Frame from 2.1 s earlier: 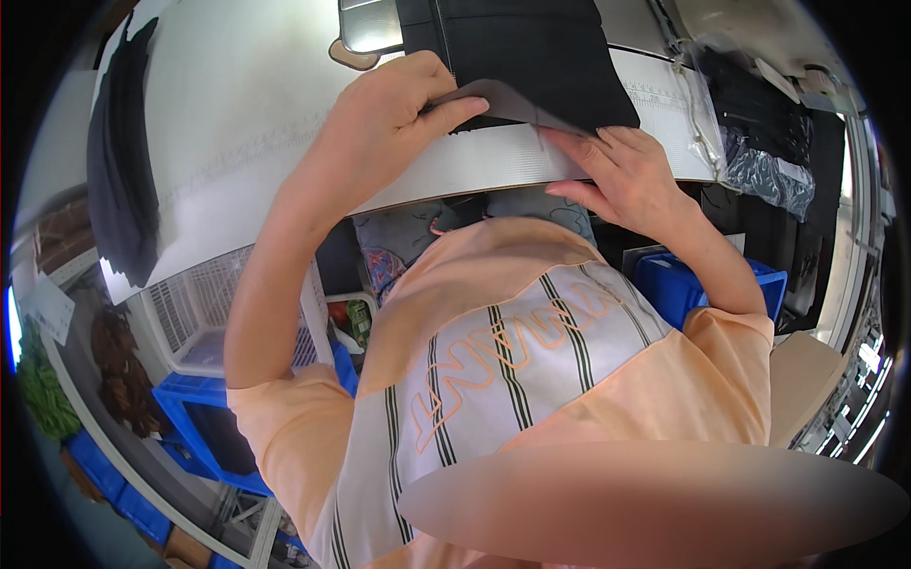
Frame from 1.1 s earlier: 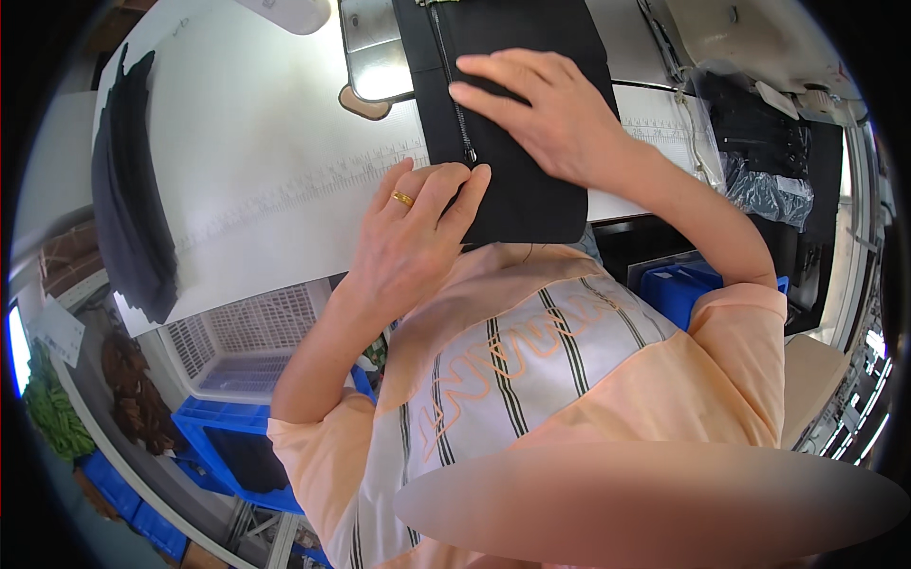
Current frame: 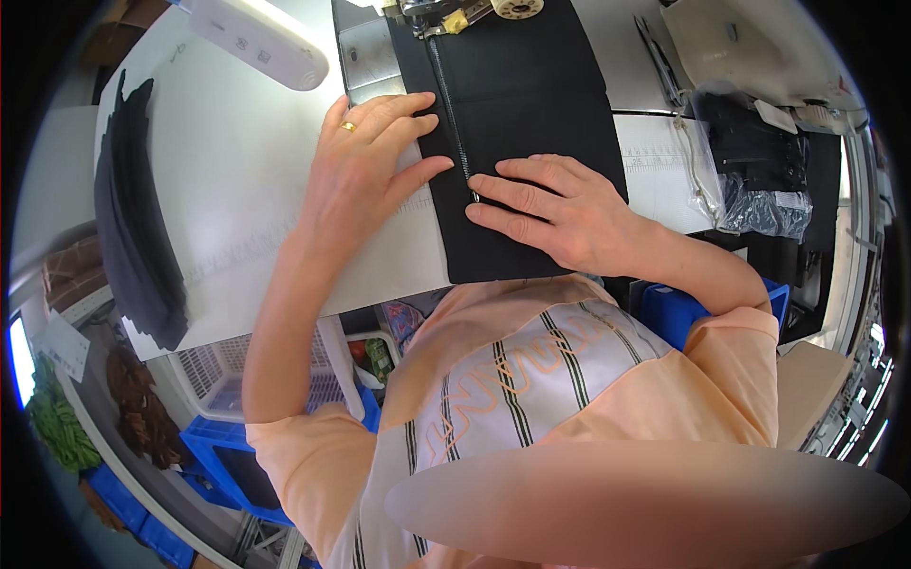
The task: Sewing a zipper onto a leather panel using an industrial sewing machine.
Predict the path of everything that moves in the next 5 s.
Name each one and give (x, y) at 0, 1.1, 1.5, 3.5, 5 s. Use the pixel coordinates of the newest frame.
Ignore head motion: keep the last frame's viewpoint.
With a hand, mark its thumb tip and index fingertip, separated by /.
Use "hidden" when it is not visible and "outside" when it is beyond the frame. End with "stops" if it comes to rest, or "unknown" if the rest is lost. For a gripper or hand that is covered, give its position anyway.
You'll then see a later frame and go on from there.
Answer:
black leather panel with zipper: (520, 131) (499, 68) (494, 43) (503, 42) (530, 118)
left hand: (438, 158)/(425, 120) (422, 111)/(418, 77) (429, 117)/(426, 83) (419, 88)/(420, 55) (438, 110)/(431, 60)
right hand: (521, 224)/(480, 205) (494, 135)/(457, 120) (478, 100)/(448, 79) (748, 115)/(744, 71) (449, 43)/(455, 38)

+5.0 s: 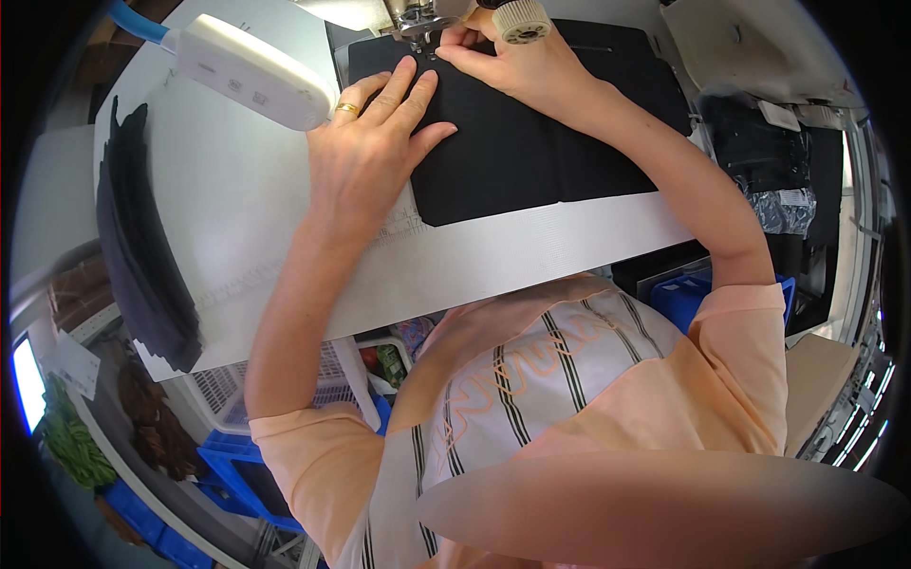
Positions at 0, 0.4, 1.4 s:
black leather panel with zipper: (534, 131) (545, 122) (557, 102)
left hand: (441, 126)/(431, 75) (440, 124)/(428, 80) (452, 97)/(448, 55)
right hand: (448, 57)/(454, 51) (494, 86)/(455, 65) unknown

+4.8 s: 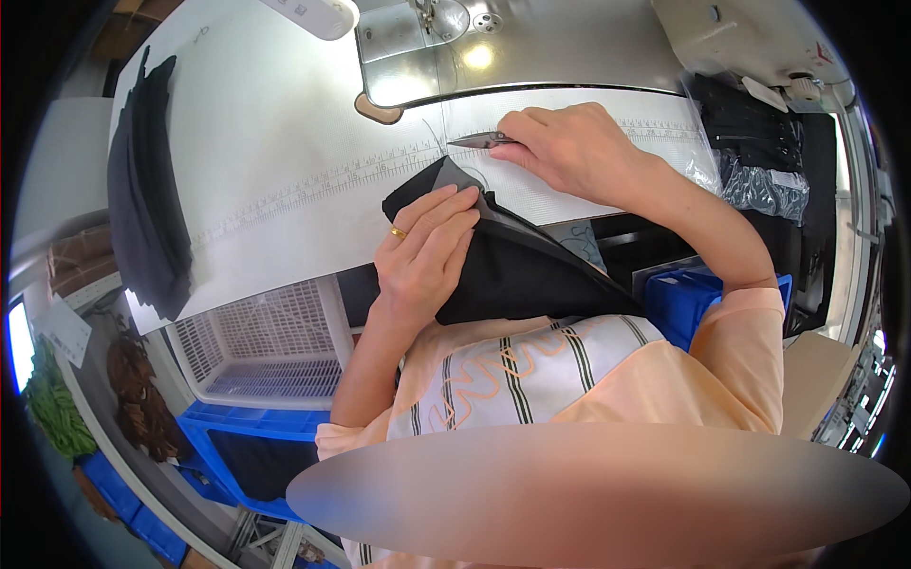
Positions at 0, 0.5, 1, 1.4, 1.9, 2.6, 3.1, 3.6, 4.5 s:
black leather panel with zipper: (510, 267) (513, 260) (423, 210) (345, 209) (300, 465) (249, 466) stops
metal thread snips: (487, 139) (540, 61) (661, 68) stops
black rectangular lining fabric: hidden hidden hidden hidden hidden hidden hidden (819, 134) (300, 252)
left hand: (463, 221)/(471, 212) (415, 200)/(409, 190) (290, 164)/(279, 148) (301, 180)/(280, 151) (295, 494)/(294, 490) (149, 248)/(143, 247) (127, 211)/(130, 205) (113, 196)/(107, 198) (176, 165)/(177, 167)
right hand: (501, 160)/(524, 136) (540, 80)/(540, 57) (597, 161)/(594, 123) (583, 135)/(572, 108) (598, 106)/(582, 84) (601, 120)/(589, 102) (578, 143)/(576, 118) (809, 145)/(818, 149) (247, 214)/(237, 206)

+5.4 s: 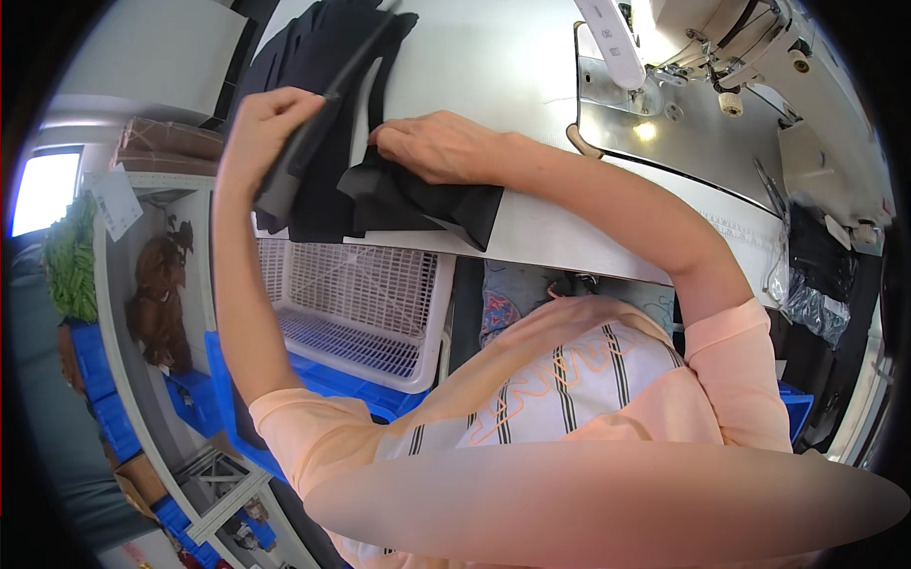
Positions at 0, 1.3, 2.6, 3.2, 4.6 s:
black leather panel with slot: (339, 142) (468, 139) stops
black rectangular lining fabric: (427, 202) (681, 210) (649, 230) (643, 237) (654, 219)
left hand: (303, 102)/(305, 107) (605, 249)/(615, 205) (574, 254)/(592, 243) (586, 254)/(584, 218) (607, 176)/(617, 158)
right hand: (389, 162)/(392, 152) (728, 216)/(722, 171) (688, 261)/(695, 232) (690, 303)/(696, 291) (655, 168)/(657, 160)

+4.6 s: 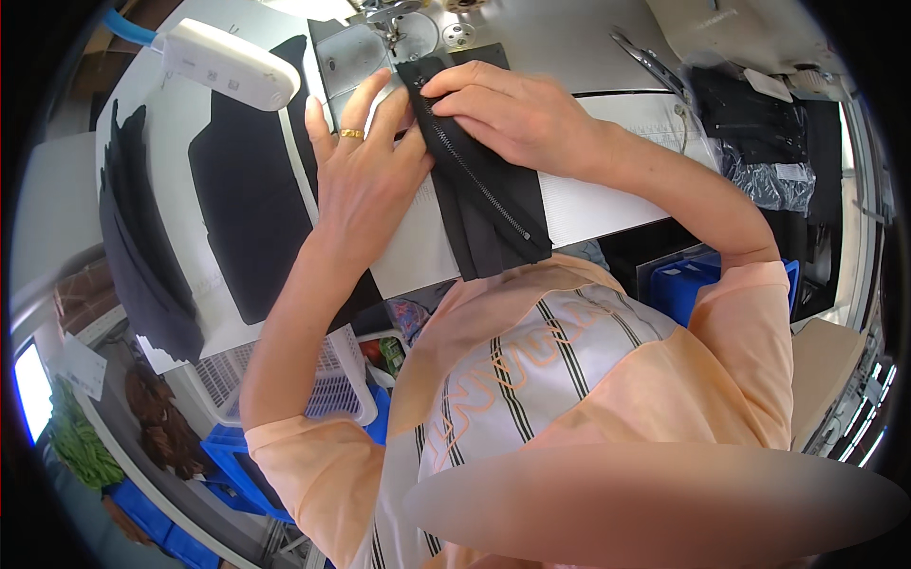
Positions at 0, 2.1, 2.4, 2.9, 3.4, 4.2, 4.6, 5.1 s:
black rectangular lining fabric: (487, 178) (498, 157) (498, 147) (507, 170) (509, 164) (509, 168) (523, 163) (526, 159)
left hand: (416, 151)/(413, 128) (432, 141)/(410, 94) (436, 150)/(409, 89) (443, 160)/(417, 101) (441, 155)/(413, 99) (405, 114)/(381, 82) (386, 72)/(381, 60) (369, 28)/(355, 27)
right hand: (453, 121)/(449, 110) (510, 242)/(488, 232) (502, 254)/(485, 231) (458, 133)/(439, 89) (461, 130)/(445, 98) (457, 135)/(448, 102) (475, 131)/(466, 100) (483, 127)/(473, 96)

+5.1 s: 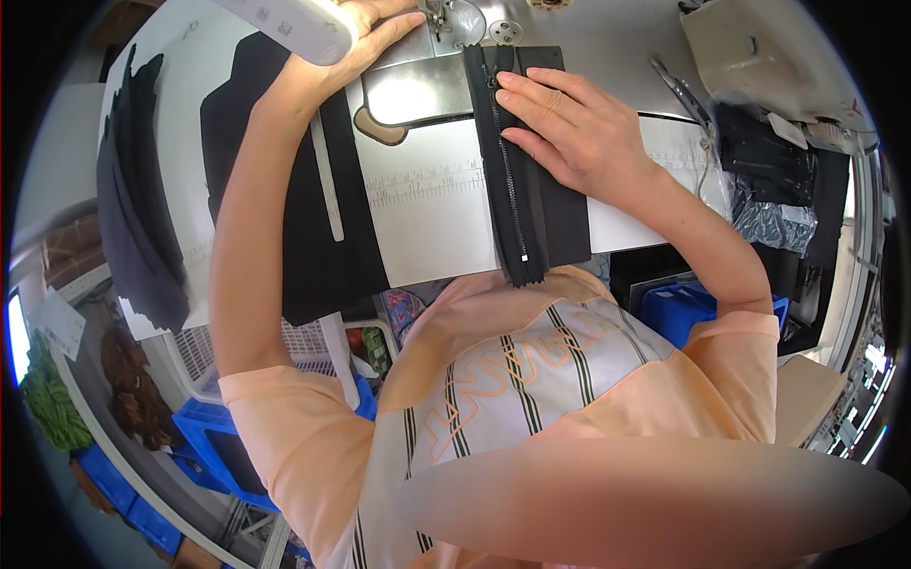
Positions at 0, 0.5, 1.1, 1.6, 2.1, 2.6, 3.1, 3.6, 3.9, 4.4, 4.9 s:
black leather panel with slot: (292, 178) (292, 178) (273, 194) (408, 210) (416, 187) (419, 196) (409, 194) (410, 204) stops
black rectangular lining fabric: (549, 168) (544, 168) (552, 167) (599, 172) (600, 174) (539, 206) stops
black zipper with metal teeth: (507, 164) (505, 168) (514, 166) (567, 165) (568, 165) (470, 167) stops
left hand: (404, 13)/(387, 10) (354, 291)/(339, 227) (329, 282)/(325, 240) (458, 293)/(468, 262) (453, 272)/(472, 232) (432, 305)/(453, 262) (453, 290)/(466, 265) (451, 299)/(468, 277) (445, 305)/(473, 269) (459, 307)/(466, 273) (474, 322)/(462, 275)
right hand: (509, 130)/(506, 97) (508, 128)/(501, 95) (517, 123)/(508, 92) (577, 128)/(577, 101) (579, 131)/(579, 104) (497, 136)/(483, 104) (507, 140)/(492, 108) unknown

